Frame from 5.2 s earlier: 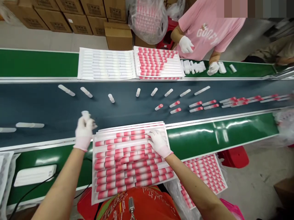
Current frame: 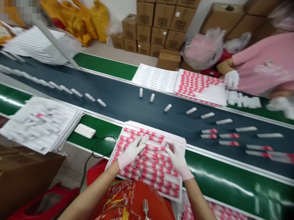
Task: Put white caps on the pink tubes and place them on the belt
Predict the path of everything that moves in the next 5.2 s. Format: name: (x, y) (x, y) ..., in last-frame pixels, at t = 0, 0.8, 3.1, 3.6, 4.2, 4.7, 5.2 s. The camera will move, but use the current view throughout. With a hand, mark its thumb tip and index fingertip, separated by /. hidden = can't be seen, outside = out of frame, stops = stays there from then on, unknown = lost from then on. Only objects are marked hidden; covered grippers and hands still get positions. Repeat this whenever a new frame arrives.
white tube: (144, 141) (151, 144) hidden hidden (203, 132) stops
pink cap: (165, 145) (162, 144) hidden hidden (210, 132) stops
white tube with pink cap: hidden hidden (44, 117) (63, 116) (105, 114) (175, 150) (213, 139)
left hand: (146, 144)/(147, 139) (153, 149)/(153, 149) unknown
right hand: (166, 147)/(165, 144) (160, 148)/(156, 142) unknown

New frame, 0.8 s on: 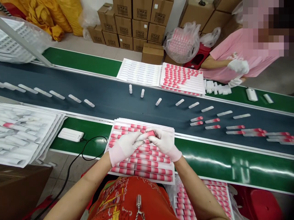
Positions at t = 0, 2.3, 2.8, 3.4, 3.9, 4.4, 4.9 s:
white tube: (142, 137) hidden hidden (187, 119) stops
pink cap: (150, 134) hidden hidden (192, 118) stops
white tube with pink cap: hidden (13, 126) (39, 121) (88, 112) (160, 136) (195, 123) (191, 122)
white tube: hidden hidden hidden hidden hidden (139, 141) (143, 133)

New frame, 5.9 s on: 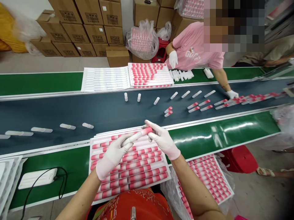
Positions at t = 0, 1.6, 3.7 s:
white tube: (135, 137) hidden (156, 112)
pink cap: (147, 131) hidden (159, 110)
white tube: (88, 126) (98, 125) hidden
left hand: (133, 142)/(133, 136) (102, 125)/(92, 121) (94, 121)/(84, 123)

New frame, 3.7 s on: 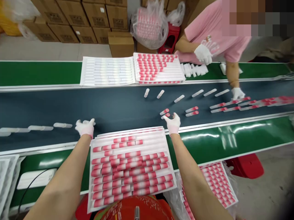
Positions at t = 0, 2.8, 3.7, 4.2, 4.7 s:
white tube with pink cap: hidden (154, 107) (159, 112) stops
white tube: hidden hidden (106, 145) (126, 153) (131, 141)
pink cap: hidden hidden (130, 139) (128, 160) (137, 138)
left hand: (94, 121)/(84, 122) (90, 119)/(85, 115) (113, 148)/(113, 139) (128, 160)/(131, 158) (129, 148)/(124, 135)

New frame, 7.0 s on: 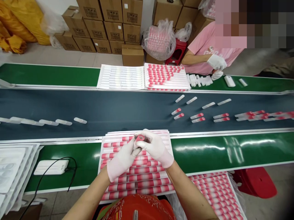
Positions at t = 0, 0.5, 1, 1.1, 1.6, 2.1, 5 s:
white tube: (137, 143) (159, 113) (180, 116) stops
pink cap: (140, 139) (164, 111) (185, 114) stops
white tube: (80, 120) (80, 120) (84, 116) (96, 119) (114, 129) hidden (165, 123)
pink cap: hidden hidden hidden hidden (131, 143) (142, 136) (174, 122)
left hand: (141, 147)/(139, 149) (89, 119)/(69, 116) (94, 119)/(90, 115) (95, 122)/(94, 118) (116, 129)/(116, 126) (116, 133)/(119, 130) (143, 135)/(138, 123)
right hand: (138, 143)/(134, 139) (161, 112)/(162, 110) (137, 141)/(132, 135) (135, 143)/(129, 138) (131, 144)/(131, 139) (143, 139)/(142, 133) (169, 122)/(169, 119)

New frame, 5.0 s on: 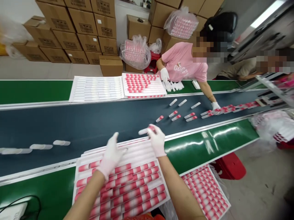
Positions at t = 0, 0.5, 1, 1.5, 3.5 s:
white tube: (144, 131) (156, 127) stops
pink cap: (152, 128) (160, 124) stops
white tube: (62, 143) (62, 143) (65, 141) (110, 162) (138, 125)
pink cap: hidden hidden hidden (122, 156) (140, 122)
white tube: (41, 147) (41, 147) (41, 147) (41, 147) (65, 142)
left hand: (124, 147)/(119, 134) (70, 155)/(62, 147) (76, 138)/(74, 137) (111, 169)/(114, 159) (76, 142)/(75, 139)
right hand: (148, 129)/(149, 125) (160, 126)/(165, 125) (131, 172)/(126, 166) (123, 161)/(119, 155) (119, 192)/(120, 189)

